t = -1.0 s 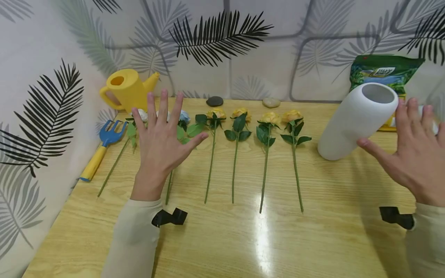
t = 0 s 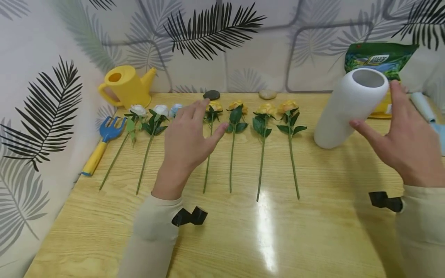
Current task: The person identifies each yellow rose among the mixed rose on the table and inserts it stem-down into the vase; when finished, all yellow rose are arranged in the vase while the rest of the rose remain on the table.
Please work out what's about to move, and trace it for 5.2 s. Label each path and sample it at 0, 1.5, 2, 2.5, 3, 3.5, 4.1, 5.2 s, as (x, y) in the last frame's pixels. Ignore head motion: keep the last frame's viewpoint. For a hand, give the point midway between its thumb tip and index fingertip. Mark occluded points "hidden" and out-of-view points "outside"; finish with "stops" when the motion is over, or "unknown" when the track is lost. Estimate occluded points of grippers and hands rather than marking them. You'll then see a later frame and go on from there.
yellow rose: (291, 141) (290, 138) (289, 139) (289, 138) (292, 137) (286, 132) (290, 110) (348, 25)
left hand: (219, 115) (289, 155) (288, 159) (285, 155) (282, 151) (279, 138) (287, 126) (341, 46)

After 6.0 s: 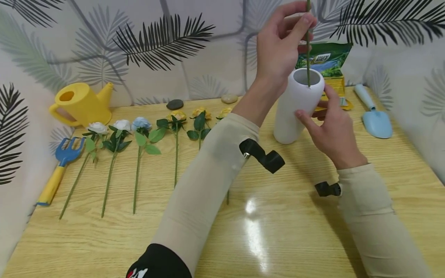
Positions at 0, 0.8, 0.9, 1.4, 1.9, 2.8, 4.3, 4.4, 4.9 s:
yellow rose: (309, 9) (296, 33) (295, 38) (296, 46) (295, 51) (293, 54) (294, 58) stops
left hand: (302, 25) (295, 49) (294, 53) (291, 65) (291, 72) (291, 76) stops

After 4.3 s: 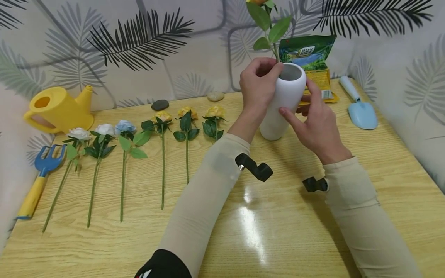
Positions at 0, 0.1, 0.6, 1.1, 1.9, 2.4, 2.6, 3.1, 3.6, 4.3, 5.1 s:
yellow rose: (276, 53) (276, 53) (277, 53) (279, 52) (282, 56) (290, 60) stops
yellow rose: (213, 131) (213, 131) (213, 131) (213, 131) (213, 131) (213, 131) (213, 131) (213, 131) (213, 131) (212, 149) (217, 145)
left hand: (276, 69) (276, 69) (277, 70) (278, 69) (279, 70) (278, 70) (277, 69) (255, 64) (221, 112) (221, 146) (223, 141)

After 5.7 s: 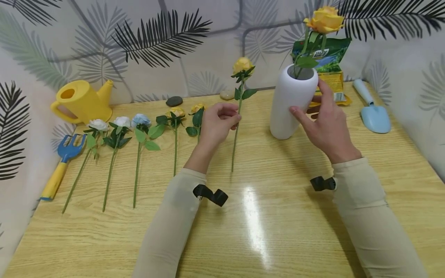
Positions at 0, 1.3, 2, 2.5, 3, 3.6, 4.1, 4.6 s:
yellow rose: (239, 110) (280, 44) (288, 20) (292, 13) (296, 12) (302, 32) (304, 44) (303, 47)
left hand: (240, 115) (276, 54) (281, 24) (283, 12) (288, 9) (296, 43) (292, 63) (292, 67)

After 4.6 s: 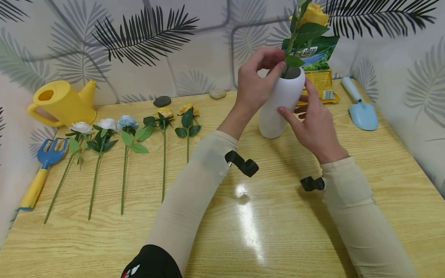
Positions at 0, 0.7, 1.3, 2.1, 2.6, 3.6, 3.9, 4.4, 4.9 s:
yellow rose: (291, 46) (291, 47) (295, 47) (303, 51) (306, 59) (301, 60) stops
left hand: (280, 66) (282, 59) (286, 60) (289, 67) (288, 70) (243, 74) (211, 88) (188, 116) (190, 132)

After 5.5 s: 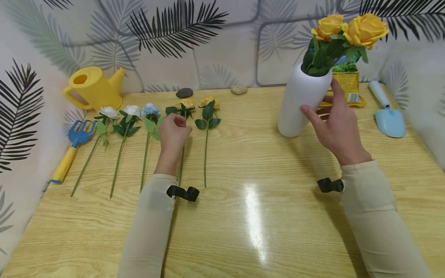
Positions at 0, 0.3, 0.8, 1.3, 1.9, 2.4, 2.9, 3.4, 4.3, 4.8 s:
yellow rose: (185, 134) (185, 134) (186, 133) (189, 129) (202, 107) (227, 93) (256, 68) (277, 44) (309, 13) (316, 4)
left hand: (192, 126) (191, 129) (190, 133) (193, 128) (208, 109) (231, 97) (258, 77) (277, 53) (305, 6) outside

